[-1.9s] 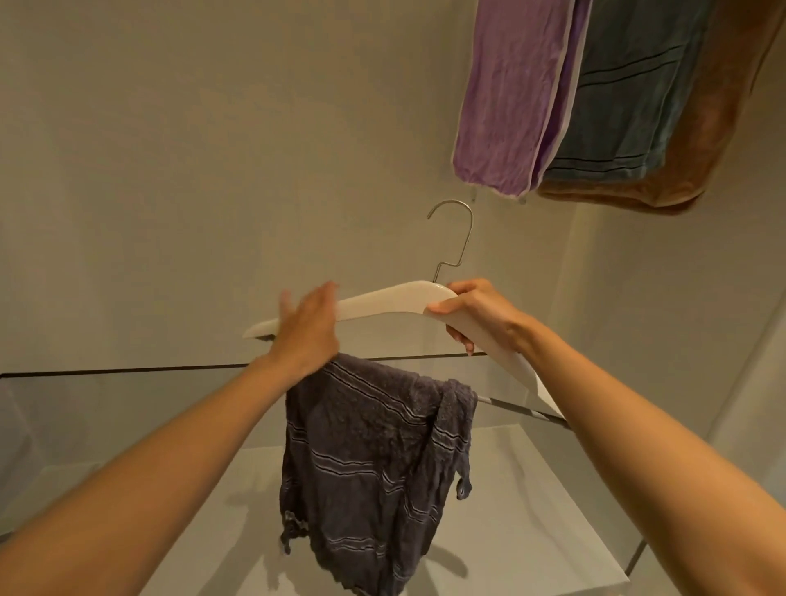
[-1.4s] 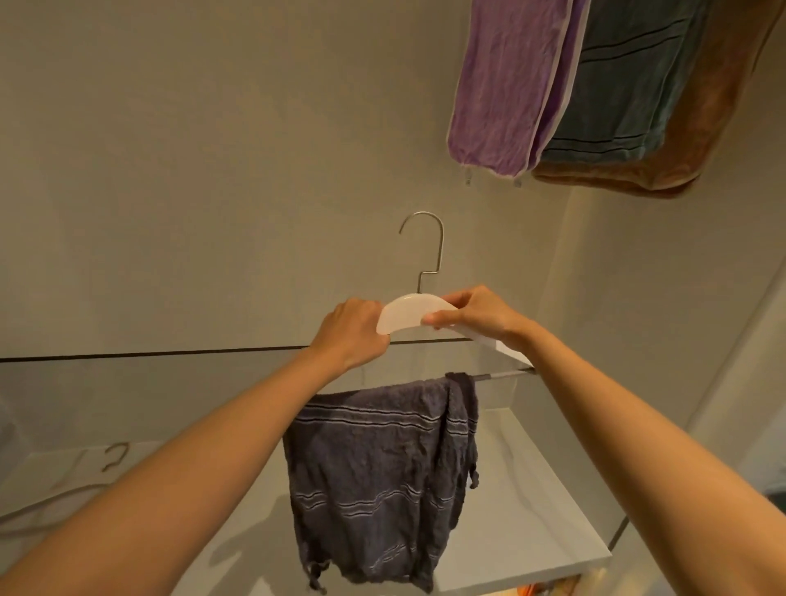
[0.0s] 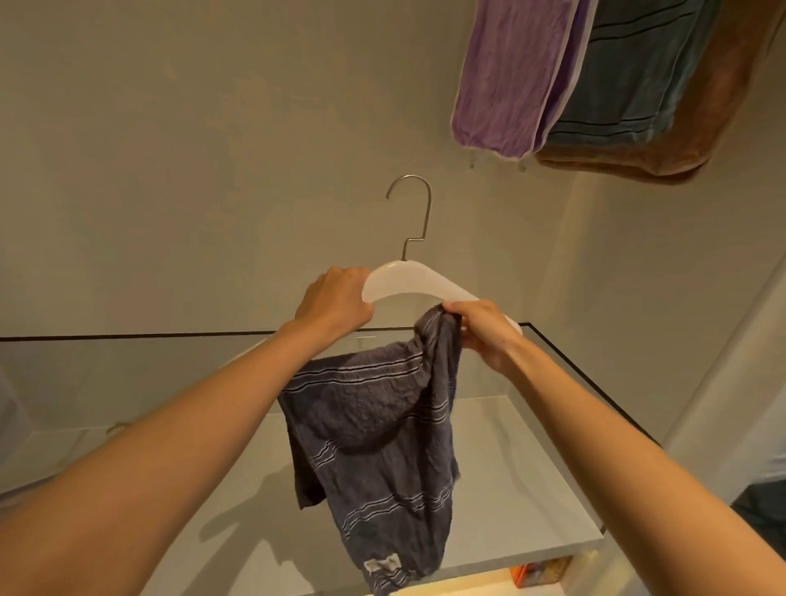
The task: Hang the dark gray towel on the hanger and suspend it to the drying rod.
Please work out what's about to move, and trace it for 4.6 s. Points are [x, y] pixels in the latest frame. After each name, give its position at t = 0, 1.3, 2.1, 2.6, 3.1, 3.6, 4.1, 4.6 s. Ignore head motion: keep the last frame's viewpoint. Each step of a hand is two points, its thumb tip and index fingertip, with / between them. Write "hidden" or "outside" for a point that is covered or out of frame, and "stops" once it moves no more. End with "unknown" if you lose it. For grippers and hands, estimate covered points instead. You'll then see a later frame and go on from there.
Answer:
white hanger: [403, 276] [425, 296] [445, 263] [467, 234] [450, 244] [430, 254] [434, 255] [426, 248]
dark gray striped towel: [381, 442] [416, 429] [436, 434] [428, 378] [411, 411] [417, 405] [372, 429] [393, 389]
left hand: [363, 300]/[366, 276] [389, 318]/[389, 295] [332, 283]/[316, 263] [343, 286]/[351, 303] [328, 278]/[316, 276] [388, 278]/[382, 249] [408, 265]/[397, 244] [399, 261]/[381, 243]
right hand: [442, 306]/[437, 311] [519, 350]/[540, 357] [451, 299]/[475, 300] [477, 283]/[497, 281] [467, 291]/[483, 289] [450, 294]/[466, 293] [537, 338]/[538, 352] [508, 322]/[505, 321]

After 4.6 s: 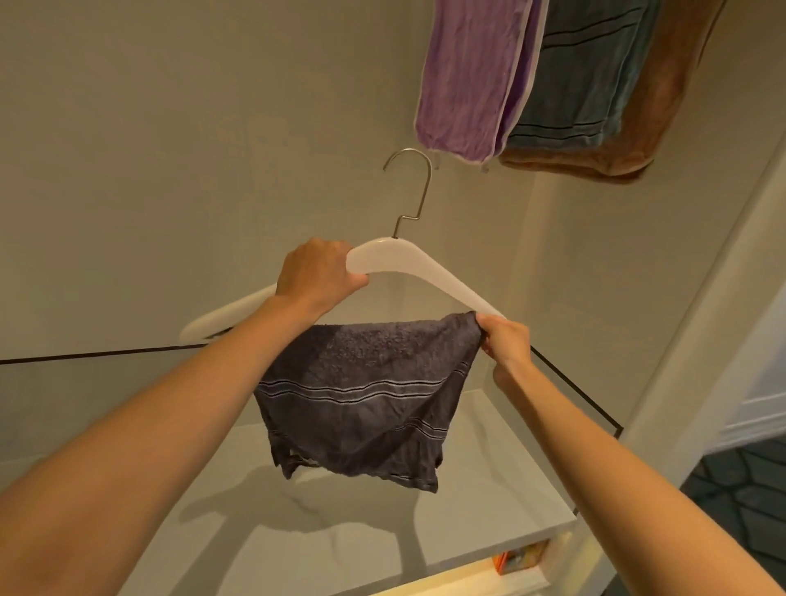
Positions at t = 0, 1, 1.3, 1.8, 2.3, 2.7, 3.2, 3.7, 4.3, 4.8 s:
white hanger: [392, 254] [400, 255] [378, 228] [357, 54] outside outside outside outside outside outside
dark gray striped towel: [366, 396] [380, 416] [361, 401] [321, 254] [369, 108] [397, 24] [415, 6] [417, 14] [422, 1] outside
left hand: [366, 269]/[347, 251] [373, 274]/[357, 262] [355, 242]/[332, 234] [320, 137]/[323, 143] outside outside outside outside outside [344, 49]/[361, 59]
right hand: [476, 323]/[472, 322] [518, 324]/[546, 296] [448, 267]/[470, 262] [421, 91]/[441, 66] outside outside outside outside outside [513, 45]/[521, 54]

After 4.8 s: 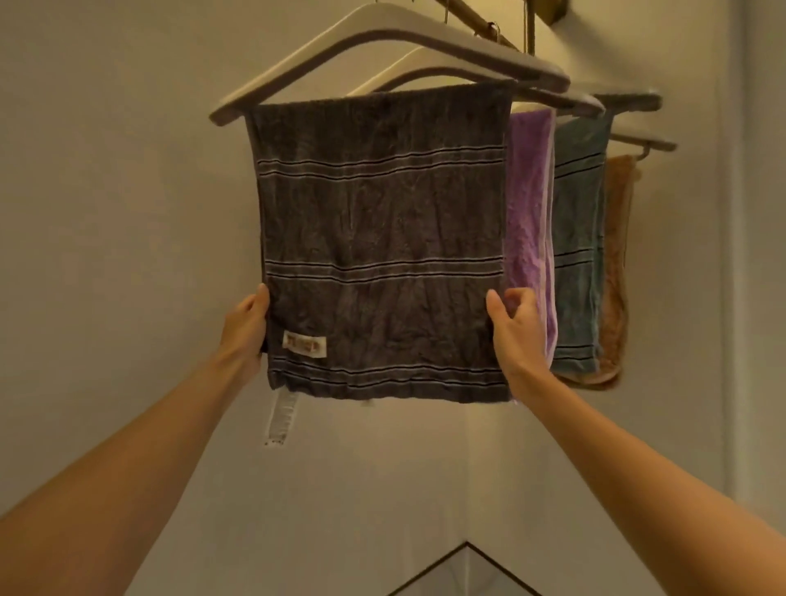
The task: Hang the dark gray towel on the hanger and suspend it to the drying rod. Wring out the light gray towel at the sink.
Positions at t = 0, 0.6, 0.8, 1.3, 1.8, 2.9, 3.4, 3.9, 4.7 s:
dark gray striped towel: [384, 246] [383, 246] [380, 247] [365, 241] [467, 284] hidden hidden hidden hidden
left hand: [267, 285]/[289, 294] [252, 312]/[276, 319] [244, 322]/[267, 320] [218, 332]/[241, 336] outside unknown
right hand: [494, 288]/[495, 293] [483, 319]/[498, 320] [488, 332]/[498, 336] [468, 342]/[488, 353] [277, 560]/[270, 547] unknown

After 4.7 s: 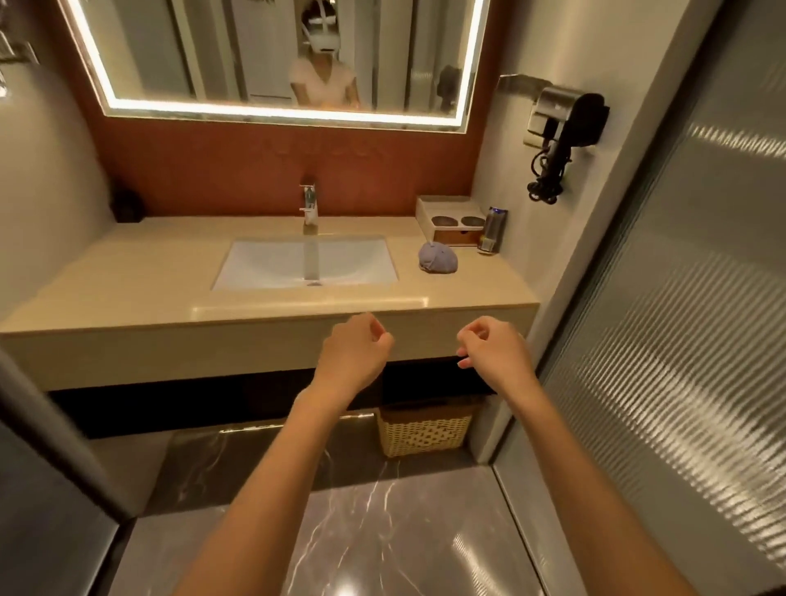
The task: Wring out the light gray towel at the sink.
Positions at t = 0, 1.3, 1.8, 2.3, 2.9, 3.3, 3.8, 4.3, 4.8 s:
light gray towel: [437, 258] [434, 254] [370, 215] [317, 214] [329, 225] [325, 210] [339, 212] [343, 207] [338, 184]
left hand: [387, 331]/[386, 334] [430, 232]/[431, 238] [381, 183]/[374, 186] [306, 175]/[302, 185] [305, 205]/[303, 205] [324, 177]/[327, 170] [321, 218]/[322, 222] [330, 173]/[332, 161] [354, 207]/[340, 194]
right hand: [462, 327]/[455, 336] [439, 248]/[445, 245] [370, 209]/[373, 206] [327, 193]/[325, 199] [348, 197]/[345, 200] [316, 195]/[316, 192] [342, 177]/[340, 172] [339, 182]/[336, 181] [345, 122]/[335, 124]

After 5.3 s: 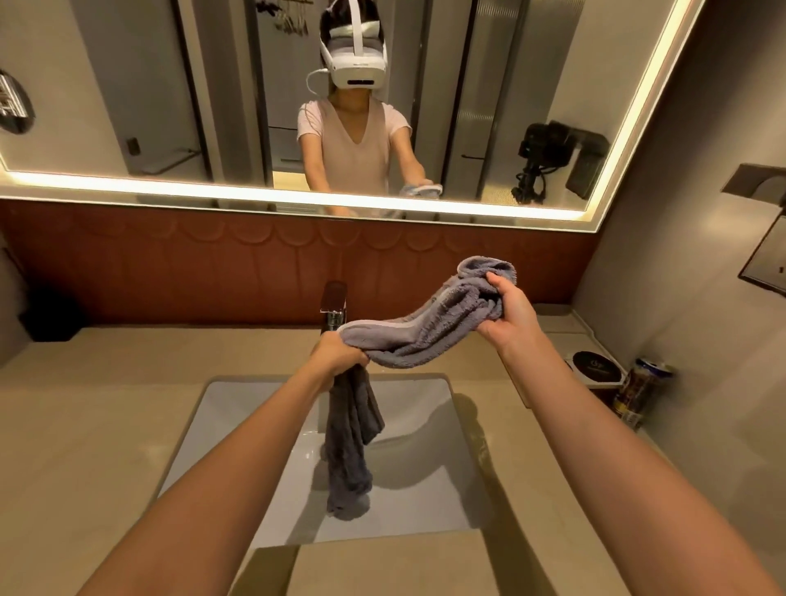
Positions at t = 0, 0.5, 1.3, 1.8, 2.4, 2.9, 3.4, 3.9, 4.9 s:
light gray towel: [375, 347] [358, 381] [340, 381] [326, 384] [333, 375] [322, 378] [334, 402] [357, 400] [365, 376]
left hand: [366, 363]/[359, 349] [374, 312]/[370, 298] [339, 288]/[337, 281] [324, 283]/[325, 277] [317, 264]/[321, 258] [228, 301]/[235, 297] [328, 399]/[311, 326] [344, 388]/[334, 341] [345, 359]/[351, 333]
right hand: [480, 275]/[461, 272] [412, 389]/[438, 362] [349, 407]/[350, 406] [363, 437]/[394, 429] [325, 403]/[338, 389] [329, 387]/[330, 375] [316, 357]/[306, 361] [339, 358]/[328, 360] [368, 374]/[343, 374]

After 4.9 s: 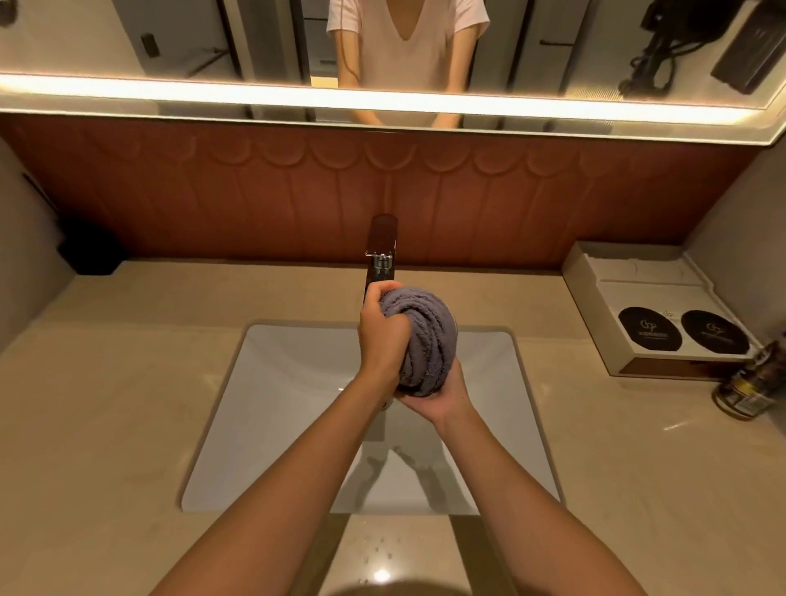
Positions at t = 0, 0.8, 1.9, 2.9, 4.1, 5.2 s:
light gray towel: [424, 340] [424, 366] [448, 351] [454, 366] [443, 347] [449, 347]
left hand: [400, 321]/[408, 289] [357, 388]/[398, 330] [450, 384]/[446, 381] [423, 336]/[447, 316] [403, 343]/[409, 311] [459, 385]/[451, 376]
right hand: [426, 334]/[397, 334] [435, 365]/[424, 375] [456, 318]/[458, 327] [442, 374]/[426, 394] [464, 346]/[456, 348] [444, 319]/[452, 317]

